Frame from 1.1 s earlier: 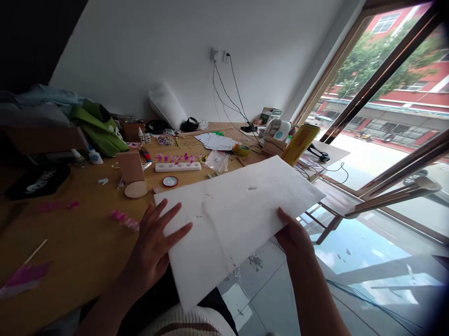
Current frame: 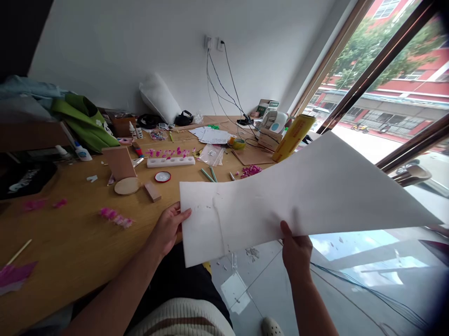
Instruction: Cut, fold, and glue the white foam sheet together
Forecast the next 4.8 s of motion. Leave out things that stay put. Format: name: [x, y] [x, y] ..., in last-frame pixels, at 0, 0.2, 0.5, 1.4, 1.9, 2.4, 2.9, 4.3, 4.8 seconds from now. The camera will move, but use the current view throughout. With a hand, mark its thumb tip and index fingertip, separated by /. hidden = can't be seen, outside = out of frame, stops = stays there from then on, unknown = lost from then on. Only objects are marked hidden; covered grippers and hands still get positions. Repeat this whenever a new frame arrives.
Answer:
white foam sheet: [277, 205] [271, 208] [249, 216] [220, 211] [225, 231] [227, 236] [227, 247] [178, 188] [180, 183]
cream-handled scissors: [232, 177] [232, 177] [232, 177] [232, 177] [232, 177] [232, 177] [232, 177] [236, 185] [260, 225]
left hand: [196, 209]/[196, 203] [199, 209]/[200, 203] [202, 210]/[194, 194] [197, 214]/[193, 201] [192, 232]/[190, 220] [192, 232]/[180, 207] [185, 238]/[182, 231] [159, 208]/[164, 203] [161, 202]/[158, 191]
right hand: [282, 222]/[283, 220] [281, 228]/[282, 228] [277, 238]/[285, 223] [252, 249]/[259, 225] [259, 244]/[254, 219] [258, 236]/[263, 227] [264, 240]/[263, 237] [232, 182]/[234, 184] [274, 236]/[238, 232]

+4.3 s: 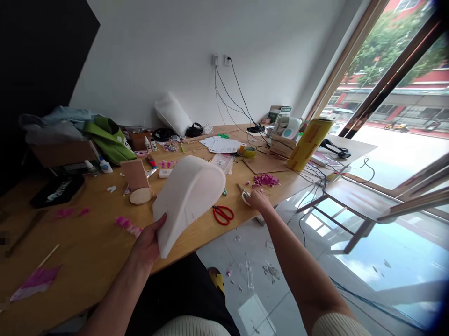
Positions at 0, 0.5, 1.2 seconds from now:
cream-handled scissors: [246, 196] [265, 242] [286, 265]
left hand: [168, 218]/[173, 213] [170, 212]/[167, 201] [173, 220]/[170, 207]
right hand: [242, 192]/[244, 194] [285, 254]/[245, 248] [317, 257]/[250, 273]

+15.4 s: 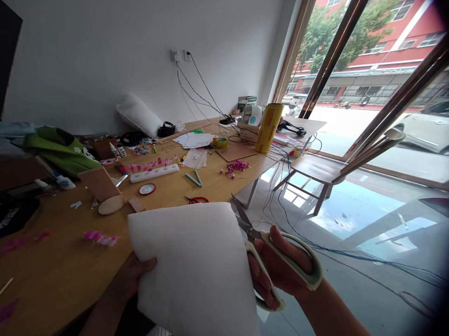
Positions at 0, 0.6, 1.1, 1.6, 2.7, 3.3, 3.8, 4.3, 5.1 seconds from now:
white foam sheet: [195, 269] [187, 268] [172, 232] [165, 218] [175, 222] [196, 204] [196, 232] [196, 224] [179, 215]
cream-handled scissors: [265, 246] [296, 235] [243, 206] [223, 194] hidden hidden hidden hidden [218, 188]
left hand: [158, 258]/[158, 244] [148, 262]/[149, 252] [138, 243]/[137, 228] [134, 235]/[137, 226] [137, 235]/[144, 219] [176, 240]/[186, 220] [169, 220]/[181, 208] [176, 222]/[178, 211] [162, 218]/[162, 211]
right hand: [267, 223]/[262, 278] [299, 222]/[286, 249] [218, 189]/[222, 189] [215, 185]/[219, 183] [217, 199]/[215, 184] [211, 206]/[218, 191] [222, 227]/[220, 214] [221, 216]/[230, 194] [210, 222]/[219, 216]

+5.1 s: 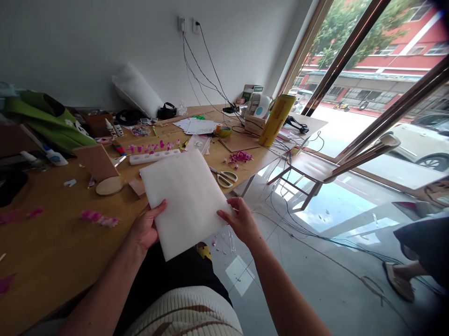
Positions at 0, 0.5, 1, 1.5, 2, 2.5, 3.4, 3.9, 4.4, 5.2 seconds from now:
white foam sheet: [186, 201] [181, 202] [130, 216] [147, 224] [166, 201] [174, 200] [175, 185] [187, 191] [197, 193] [218, 203]
red-handled scissors: hidden hidden [199, 190] [208, 176] [203, 158] [201, 158] [201, 158] [201, 158] hidden hidden
left hand: [168, 203]/[167, 196] [166, 207]/[165, 196] [112, 225]/[107, 210] [125, 226]/[121, 217] [145, 199]/[142, 195] [154, 198]/[156, 194] [160, 193]/[159, 189] [171, 204]/[168, 196] [163, 218]/[169, 198] [155, 204]/[149, 191]
right hand: [218, 210]/[226, 204] [218, 207]/[225, 209] [214, 193]/[213, 197] [213, 179]/[213, 180] [200, 154]/[202, 161] [190, 194]/[190, 195] [203, 195]/[202, 191] [209, 210]/[208, 208] [208, 211]/[206, 206] [232, 194]/[230, 194]

